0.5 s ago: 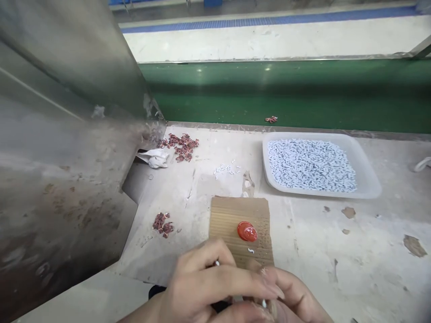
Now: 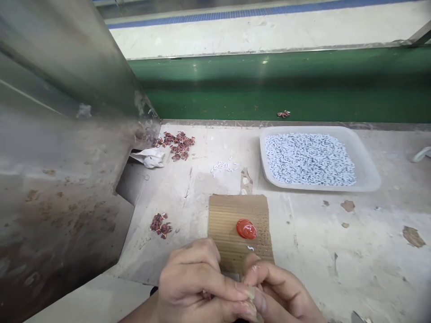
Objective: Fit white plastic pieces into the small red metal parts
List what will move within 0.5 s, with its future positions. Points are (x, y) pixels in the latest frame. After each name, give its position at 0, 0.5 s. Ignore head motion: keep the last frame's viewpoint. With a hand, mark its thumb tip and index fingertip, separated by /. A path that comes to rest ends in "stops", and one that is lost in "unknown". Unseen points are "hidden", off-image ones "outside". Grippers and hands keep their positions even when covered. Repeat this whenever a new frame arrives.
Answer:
left hand: (253, 318)/(242, 300) (203, 239)/(214, 227)

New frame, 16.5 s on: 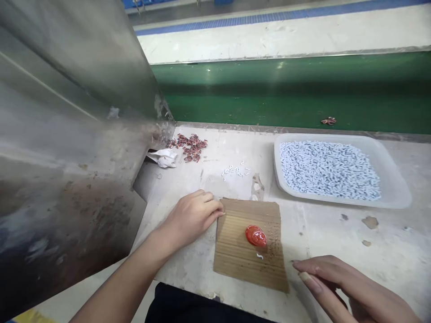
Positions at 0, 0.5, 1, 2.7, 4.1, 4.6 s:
bunch of small red metal parts: hidden hidden (199, 218) hidden (200, 281) (207, 295)
left hand: (220, 211)/(220, 215) (208, 212)/(208, 210) (219, 219)/(217, 225) (240, 290)/(241, 286) outside/(243, 309) outside/(240, 320)

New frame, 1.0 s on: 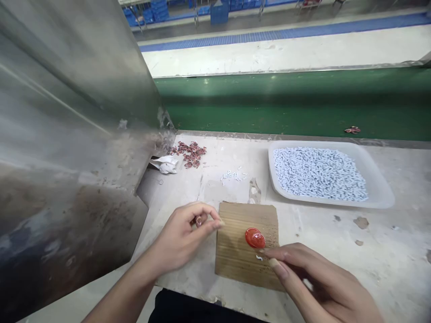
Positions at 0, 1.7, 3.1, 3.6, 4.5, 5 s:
bunch of small red metal parts: (200, 220) hidden (203, 276) (209, 290) (190, 249) (206, 240)
small white plastic piece: hidden hidden hidden hidden (262, 241) (269, 258)
left hand: (219, 220)/(218, 227) (240, 281)/(240, 279) (255, 310)/(242, 300) (260, 313)/(241, 312) (207, 249)/(208, 254) (204, 239)/(211, 233)
right hand: (264, 260)/(255, 254) (244, 276)/(235, 268) unknown

